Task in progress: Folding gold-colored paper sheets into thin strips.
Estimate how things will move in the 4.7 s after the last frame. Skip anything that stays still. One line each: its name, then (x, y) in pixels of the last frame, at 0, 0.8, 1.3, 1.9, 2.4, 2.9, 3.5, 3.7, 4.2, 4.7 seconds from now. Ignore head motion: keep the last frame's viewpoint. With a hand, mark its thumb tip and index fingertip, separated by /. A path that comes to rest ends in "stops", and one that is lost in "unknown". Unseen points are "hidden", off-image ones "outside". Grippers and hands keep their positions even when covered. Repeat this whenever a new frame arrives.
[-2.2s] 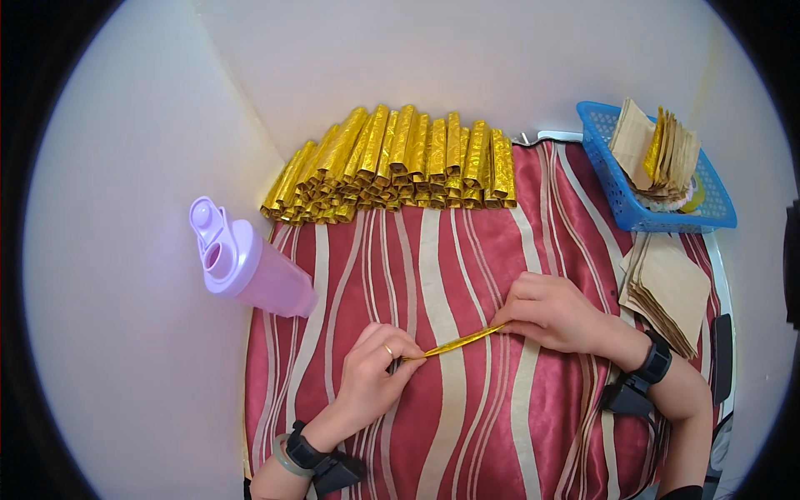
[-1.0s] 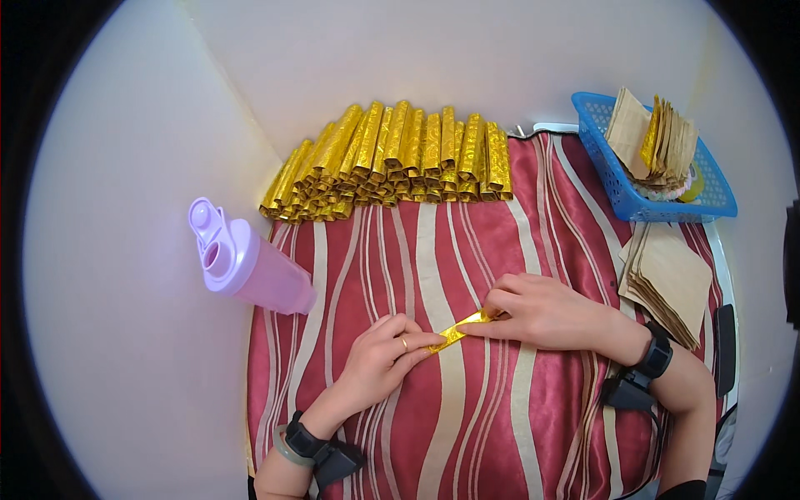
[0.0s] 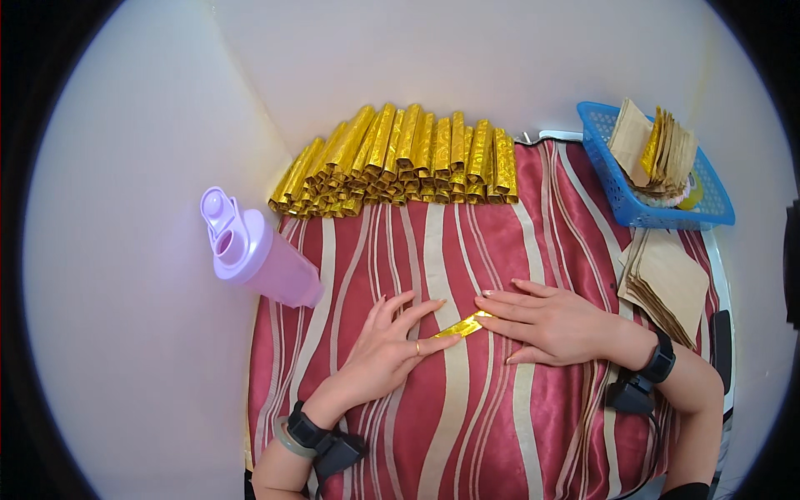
gold foil paper strip: (462, 327) (473, 321) (485, 312) (468, 324) (463, 321) (469, 320) (474, 317) (472, 319) (469, 320) (477, 316)
left hand: (422, 351)/(457, 342) (416, 353)/(463, 336) (412, 357)/(464, 332) (416, 358)/(450, 331) (424, 358)/(420, 305) (425, 354)/(427, 330) (415, 367)/(425, 339) (412, 372)/(422, 344) (418, 370)/(424, 338) (417, 373)/(421, 346)
right hand: (509, 362)/(484, 318) (518, 362)/(498, 298) (520, 354)/(500, 281) (511, 381)/(489, 310) (466, 402)/(432, 333) (465, 404)/(440, 322) (466, 403)/(441, 322) (463, 404)/(441, 323) (506, 380)/(484, 297) (450, 403)/(436, 316)

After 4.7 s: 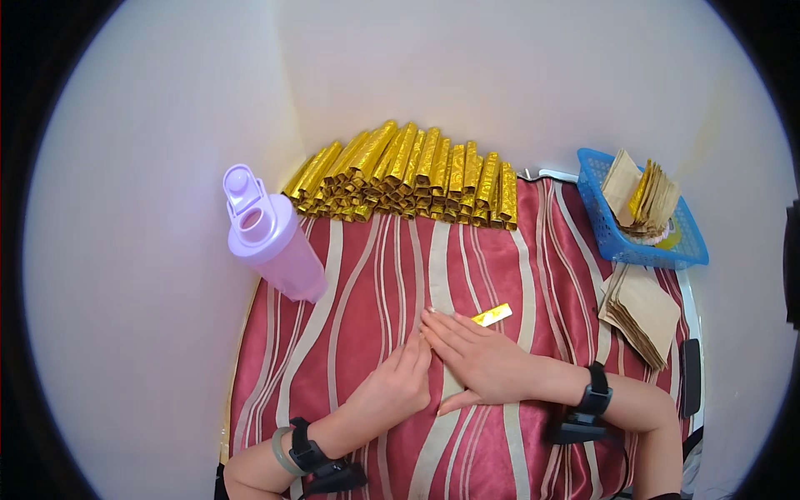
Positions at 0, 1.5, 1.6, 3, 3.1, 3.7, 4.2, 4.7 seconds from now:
gold foil paper strip: (470, 326) (464, 323) (463, 322) (461, 323) (468, 319) (496, 331) (509, 336) (499, 346)
left hand: (408, 377)/(414, 351) (400, 368)/(429, 340) (396, 368)/(428, 340) (432, 353)/(432, 341) (446, 345)/(444, 335) (487, 340)/(493, 327) (496, 346)/(502, 347) (496, 352)/(499, 353)
right hand: (440, 407)/(432, 323) (448, 399)/(439, 316) (455, 395)/(446, 313) (499, 322)/(483, 303) (498, 321)/(485, 304) (503, 334)/(499, 316) (515, 345)/(518, 336) (513, 343)/(520, 334)

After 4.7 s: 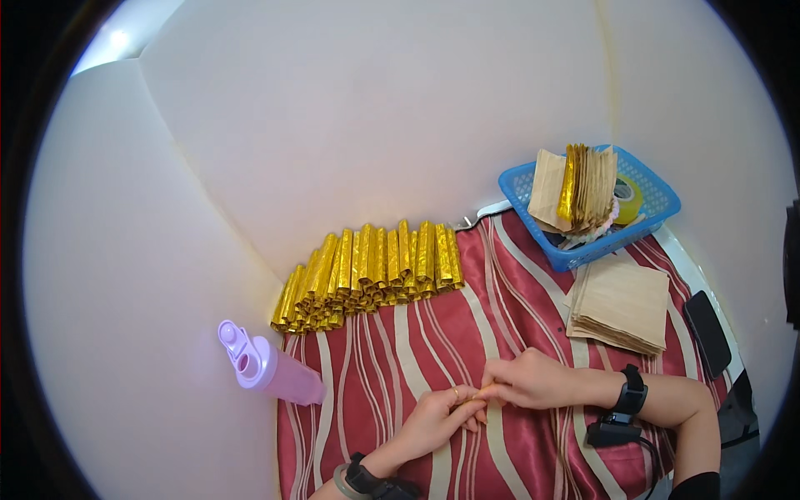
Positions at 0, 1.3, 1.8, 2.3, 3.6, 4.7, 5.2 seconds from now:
gold foil paper strip: (478, 396) (471, 405) (479, 421) (486, 421) (492, 436) (469, 447) (460, 348)
left hand: (479, 401)/(487, 399) (467, 402)/(472, 384) (464, 399)/(467, 369) (459, 395)/(459, 378) (466, 404)/(471, 400) (472, 404)/(470, 401) (403, 358)/(409, 360)
right hand: (483, 393)/(491, 381) (487, 363)/(471, 353) (486, 384)/(468, 360) (484, 385)/(474, 372) (485, 395)/(479, 394) (485, 409)/(481, 405) (505, 330)/(507, 328)

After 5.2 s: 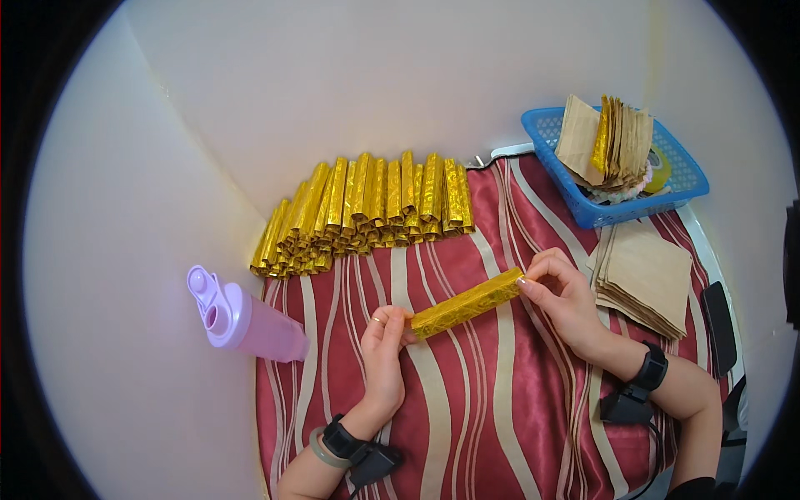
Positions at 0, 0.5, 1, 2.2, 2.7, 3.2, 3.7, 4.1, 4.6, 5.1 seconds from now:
gold foil paper strip: (466, 304) (463, 288) (467, 307) (477, 421) (480, 422) (475, 423) stops
left hand: (398, 312)/(405, 315) (410, 316)/(410, 304) (401, 317)/(409, 314) (472, 370)/(470, 371) (474, 371)/(471, 371) (475, 375)/(472, 372) (478, 379)/(476, 375) (478, 381)/(477, 377) (476, 376)/(475, 372) (475, 375)/(475, 372)
right hand: (519, 287)/(522, 286) (519, 286)/(523, 286) (529, 273)/(524, 291) (488, 370)/(484, 367) (490, 373)/(481, 369) (491, 375)/(484, 374) (493, 382)/(488, 379) stops

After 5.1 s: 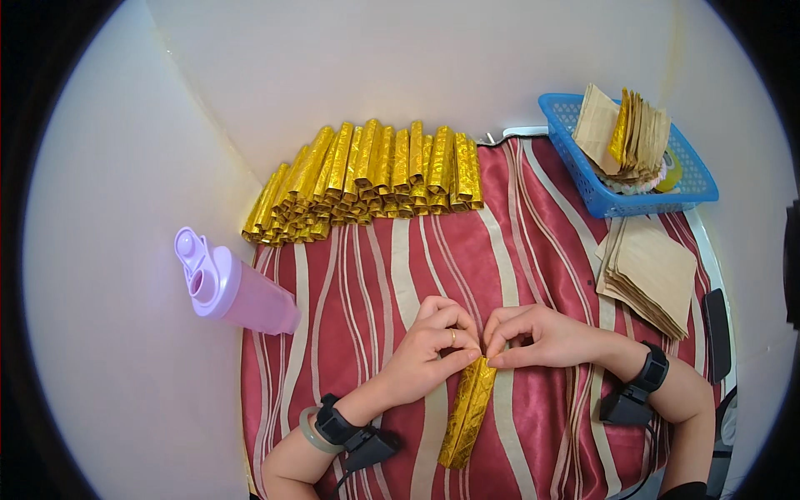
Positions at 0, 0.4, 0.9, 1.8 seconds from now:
gold foil paper strip: (469, 411) (462, 382) (461, 382) (460, 388)
left hand: (475, 359)/(475, 356) (458, 315)/(471, 305) (475, 345)/(479, 319) (467, 339)/(482, 331)
right hand: (494, 367)/(486, 363) (495, 344)/(490, 342) (494, 343)/(491, 341) (492, 350)/(491, 348)

